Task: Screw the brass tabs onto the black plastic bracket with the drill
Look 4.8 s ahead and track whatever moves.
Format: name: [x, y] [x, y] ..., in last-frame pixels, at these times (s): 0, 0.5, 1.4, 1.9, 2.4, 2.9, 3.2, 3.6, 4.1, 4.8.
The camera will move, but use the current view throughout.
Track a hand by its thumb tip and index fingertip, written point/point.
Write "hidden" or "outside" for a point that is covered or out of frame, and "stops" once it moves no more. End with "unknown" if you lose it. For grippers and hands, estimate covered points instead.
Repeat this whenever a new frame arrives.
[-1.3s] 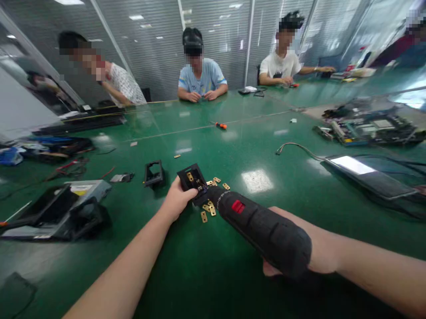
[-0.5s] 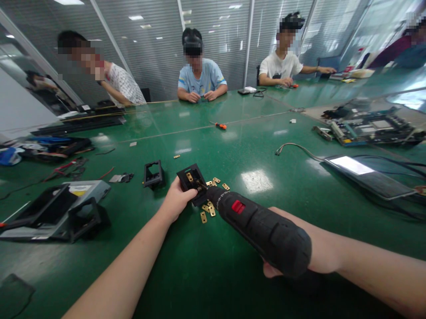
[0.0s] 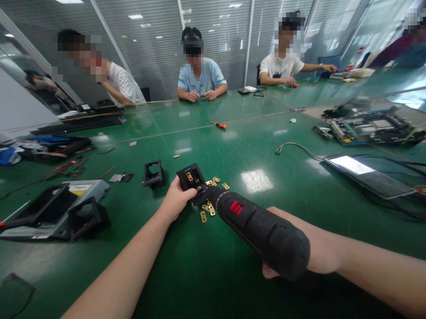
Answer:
black cordless drill with red switch: [258, 229] [258, 230] [258, 231] [255, 230] [257, 215] [254, 226] [258, 222] stops
right hand: [265, 287]/[264, 258] [264, 293]/[265, 257] [265, 290]/[261, 255] [278, 312]/[257, 255] [260, 268]/[241, 225] [257, 273]/[231, 200] [259, 264]/[238, 197] [257, 260]/[234, 207] [254, 258]/[232, 212] [256, 263]/[230, 210]

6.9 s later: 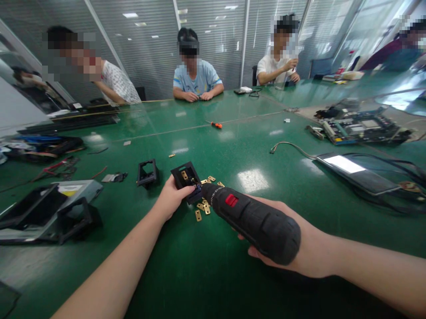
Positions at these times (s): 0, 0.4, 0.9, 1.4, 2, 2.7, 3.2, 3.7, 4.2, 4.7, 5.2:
right hand: [250, 254]/[224, 204] [247, 257]/[223, 207] [243, 258]/[225, 209] [237, 252]/[225, 214] [245, 258]/[221, 206] [246, 258]/[223, 208] [247, 260]/[223, 207] [247, 261]/[223, 208] [247, 259]/[223, 210] [247, 257]/[224, 211] [248, 256]/[228, 204]

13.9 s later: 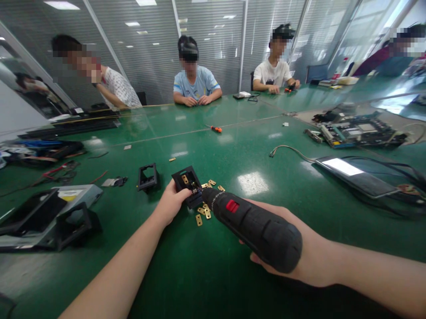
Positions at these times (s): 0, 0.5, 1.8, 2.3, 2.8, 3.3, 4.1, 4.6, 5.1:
right hand: [249, 260]/[227, 206] [248, 267]/[224, 209] [253, 262]/[226, 214] [252, 257]/[231, 200] [246, 264]/[223, 204] [251, 259]/[228, 202] [248, 262]/[224, 204] [248, 265]/[222, 208] [247, 266]/[222, 207]

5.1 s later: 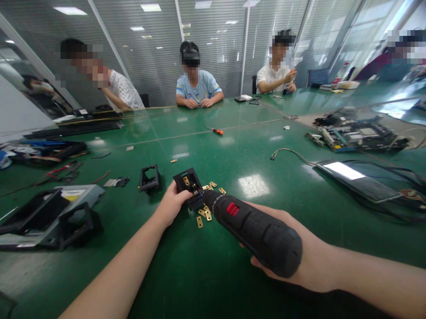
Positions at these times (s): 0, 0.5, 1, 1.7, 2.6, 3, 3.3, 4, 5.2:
right hand: [247, 269]/[223, 210] [252, 261]/[230, 206] [251, 262]/[231, 205] [247, 269]/[225, 214] [248, 266]/[223, 214] [249, 265]/[227, 212] [248, 267]/[226, 211] [247, 266]/[224, 212] [249, 278]/[227, 231]

